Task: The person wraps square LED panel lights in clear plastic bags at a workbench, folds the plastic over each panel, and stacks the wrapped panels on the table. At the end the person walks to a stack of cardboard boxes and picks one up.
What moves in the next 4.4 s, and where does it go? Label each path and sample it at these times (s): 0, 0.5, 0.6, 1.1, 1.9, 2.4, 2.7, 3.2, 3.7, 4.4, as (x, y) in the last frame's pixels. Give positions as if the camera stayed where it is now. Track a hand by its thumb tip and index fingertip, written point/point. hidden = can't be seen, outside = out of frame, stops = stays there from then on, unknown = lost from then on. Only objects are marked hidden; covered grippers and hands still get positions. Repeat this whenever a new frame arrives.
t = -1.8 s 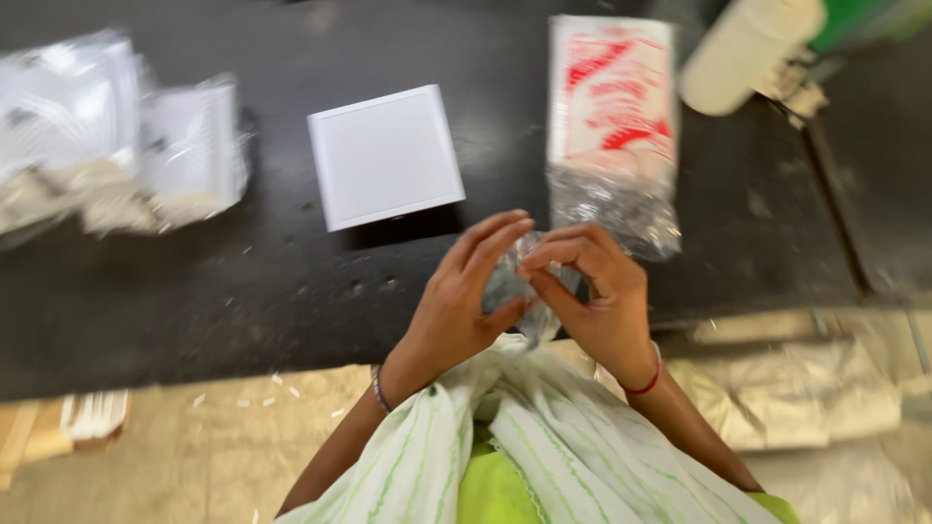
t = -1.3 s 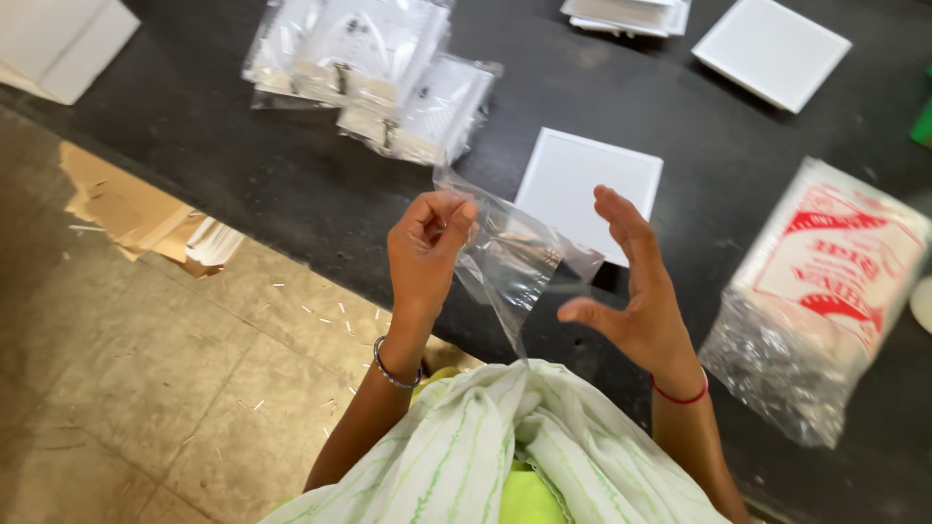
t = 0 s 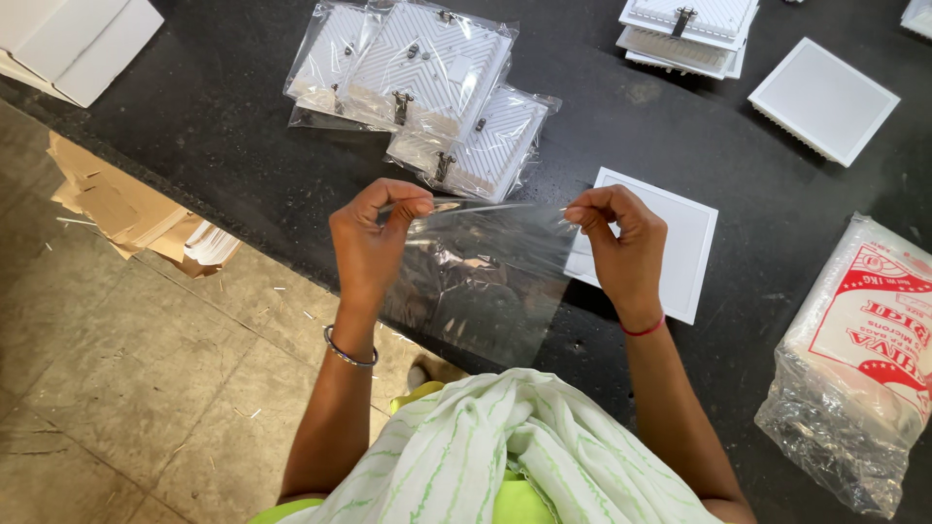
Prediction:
clear plastic bag: (481, 277) (492, 292) (498, 292) (535, 203) (587, 321) (479, 277) (472, 277) (476, 281) (488, 286) (487, 292)
white square LED panel: (648, 245) (648, 245) (648, 245) (648, 245) (648, 245) (648, 245) (648, 245) (673, 206) (680, 343) (630, 358)
left hand: (424, 200)/(423, 194) (435, 235)/(440, 246) (430, 236)/(437, 256) (391, 235)/(448, 176) (586, 432)/(650, 379) (516, 358)/(536, 332) (499, 340)/(512, 302) (523, 331)/(544, 288) (565, 356)/(572, 287) (549, 352)/(566, 308)
right hand: (571, 208)/(575, 211) (592, 200)/(590, 203) (585, 204)/(582, 204) (670, 185)/(635, 187) (544, 303)/(558, 255) (478, 337)/(459, 312) (590, 310)/(592, 283) (700, 243)/(698, 231) (787, 315)/(768, 314) (706, 323)/(686, 324)

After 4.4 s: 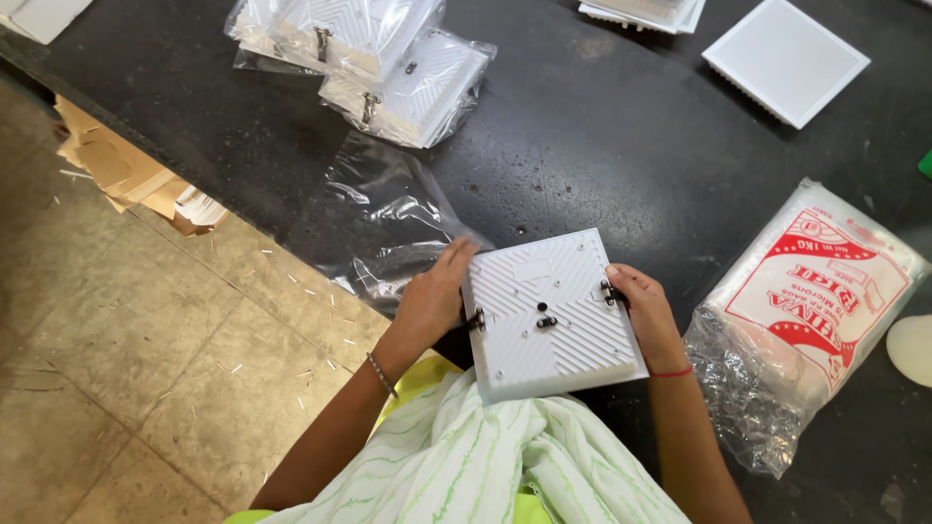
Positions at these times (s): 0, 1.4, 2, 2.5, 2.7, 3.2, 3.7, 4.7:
clear plastic bag: (386, 226) (498, 244) (541, 263) (511, 231) (516, 289) (519, 318) (539, 322) (536, 325)
white square LED panel: (553, 313) (514, 260) (524, 245) (507, 241) (515, 310) (514, 328) (533, 331) (532, 334)
left hand: (449, 291)/(468, 248) (546, 340)/(595, 283) (475, 302)/(510, 251) (472, 231)/(468, 205) (472, 257)/(476, 249) (490, 249)/(484, 241) (537, 277)/(548, 273) (536, 278)/(540, 244)
right hand: (613, 273)/(596, 274) (587, 277)/(573, 276) (587, 270)/(579, 261) (773, 240)/(745, 230) (613, 250)/(594, 238) (537, 293)/(525, 274) (554, 268)/(537, 272) (558, 293)/(543, 282)

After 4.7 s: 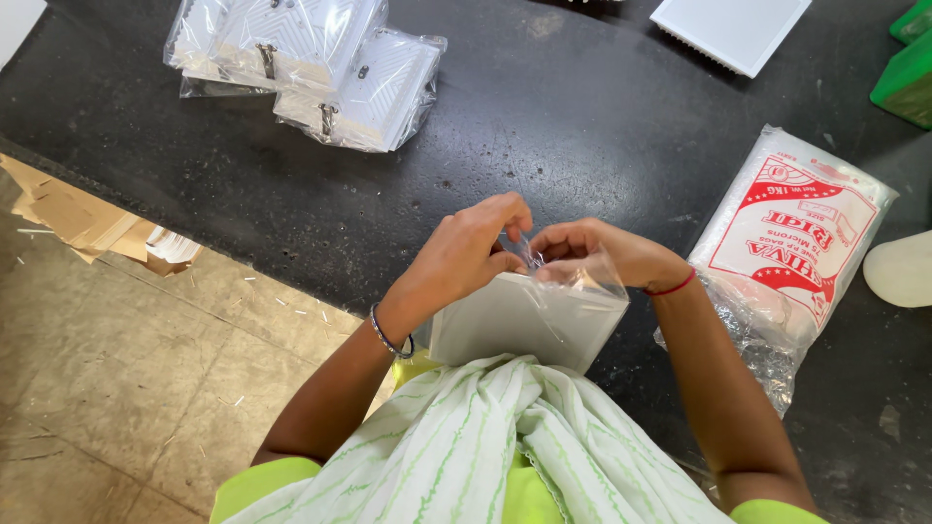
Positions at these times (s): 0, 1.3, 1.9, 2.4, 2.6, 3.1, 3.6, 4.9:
clear plastic bag: (527, 310) (522, 307) (413, 112) outside outside (283, 14) (293, 42) (311, 5)
white square LED panel: (524, 320) (520, 316) (414, 116) outside outside (281, 19) (293, 47) (309, 5)
white square LED panel: outside outside outside outside outside outside outside (557, 138)
white square LED panel: hidden hidden hidden hidden hidden outside outside (532, 140)
left hand: (519, 265)/(517, 230) (512, 273)/(508, 262) (263, 236)/(243, 213) (199, 207)/(191, 190) (206, 194)/(197, 179) (245, 181)/(220, 159) (270, 77)/(206, 20) (376, 138)/(379, 119)
right hand: (543, 275)/(527, 268) (531, 268)/(530, 269) (469, 91)/(469, 83) outside (342, 2)/(350, 7) outside outside (583, 169)/(577, 156)

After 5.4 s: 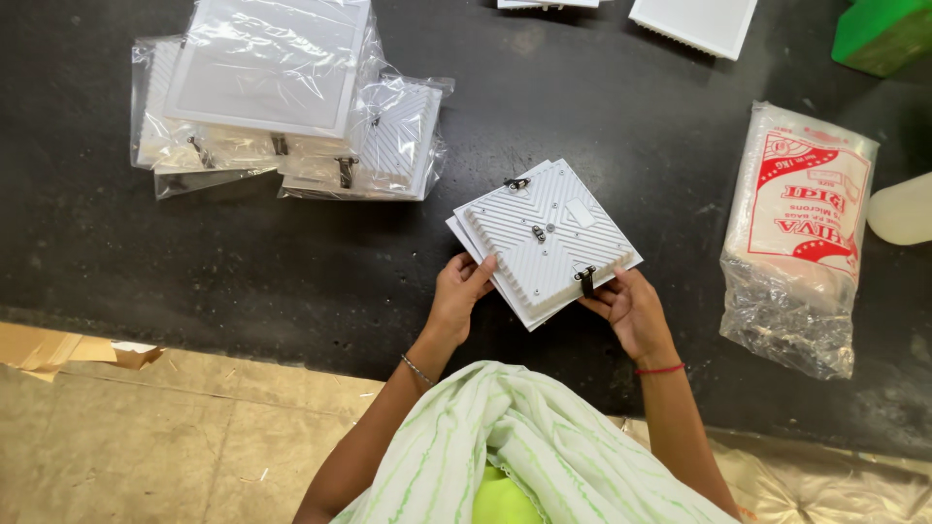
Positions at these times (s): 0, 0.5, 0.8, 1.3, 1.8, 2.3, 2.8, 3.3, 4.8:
white square LED panel: (549, 237) (551, 231) (554, 232) (712, 118) (663, 166) stops
white square LED panel: (534, 256) (529, 271) (521, 287) (515, 269) (532, 240) stops
left hand: (491, 259)/(490, 252) (509, 271)/(489, 254) (494, 280)/(479, 268) (460, 265)/(459, 265) (486, 277)/(462, 248) (618, 319)/(615, 277) (776, 442)/(796, 434) (753, 410)/(765, 399) (792, 289)/(814, 273)
right hand: (619, 271)/(601, 262) (624, 258)/(621, 263) (626, 245)/(624, 245) (739, 179)/(783, 154) (660, 231)/(657, 204) (743, 359)/(739, 343) (778, 303)/(803, 282) (798, 327)/(822, 302) (828, 330)/(824, 325)

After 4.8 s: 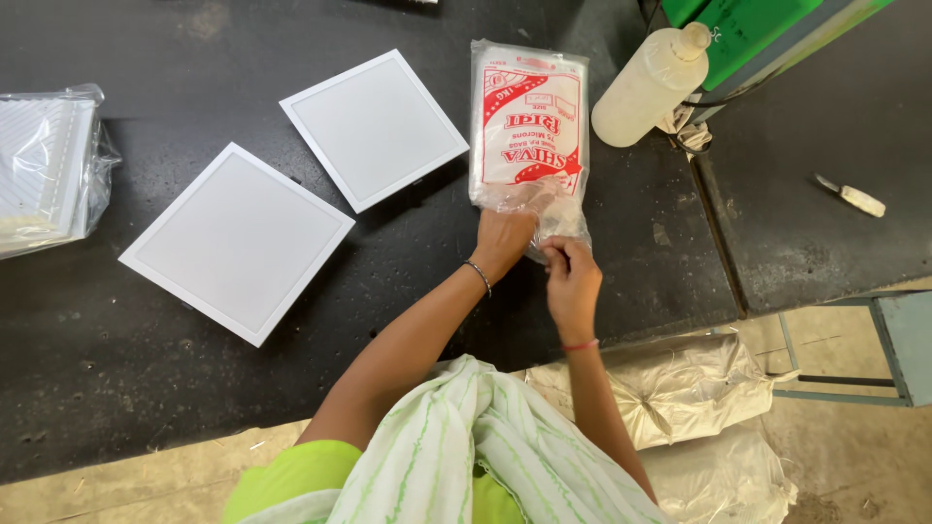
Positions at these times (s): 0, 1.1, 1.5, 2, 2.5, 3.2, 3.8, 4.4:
clear plastic bag: (561, 233) (682, 396) (479, 361) (136, 448) outside outside outside outside
left hand: (533, 217)/(545, 196) (521, 231)/(525, 189) (447, 315)/(444, 248) outside outside outside outside outside
right hand: (551, 249)/(546, 245) (879, 368)/(873, 364) (503, 258)/(507, 256) (227, 307)/(220, 287) outside outside outside outside

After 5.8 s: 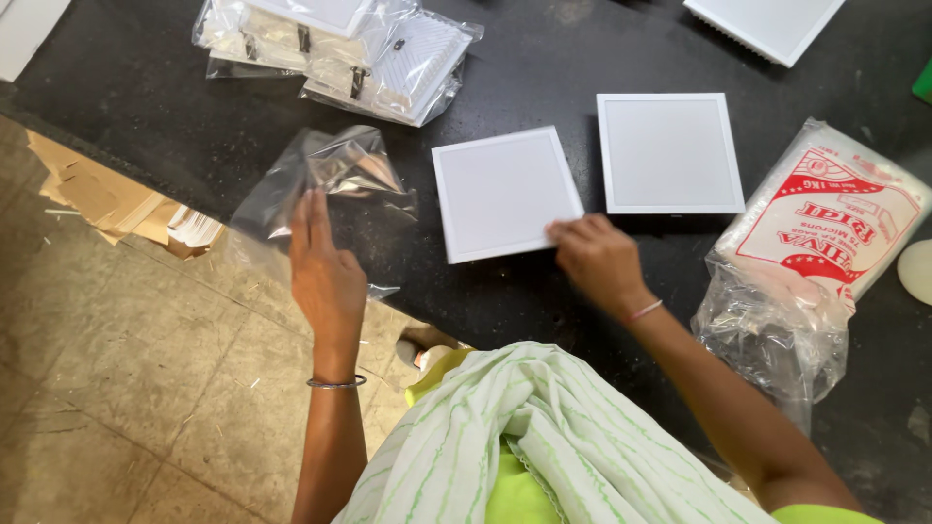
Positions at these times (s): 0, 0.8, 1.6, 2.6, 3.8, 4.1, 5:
white square LED panel: (508, 194) (485, 250) (566, 233) (520, 272) (570, 268) (557, 263) (533, 264)
clear plastic bag: (323, 207) (327, 200) (342, 211) (379, 232) (424, 173) (429, 180) (437, 188)
left hand: (334, 253)/(321, 190) (338, 236)/(338, 180) (392, 253)/(406, 184) (480, 301)/(499, 234) (479, 250)/(520, 188) (490, 253)/(532, 200) (502, 263)/(555, 213)
right hand: (563, 247)/(550, 231) (494, 333)/(469, 290) (635, 168)/(614, 174) (596, 242)/(576, 244) (644, 293)/(631, 288) (632, 291)/(617, 285) (604, 306)/(590, 302)

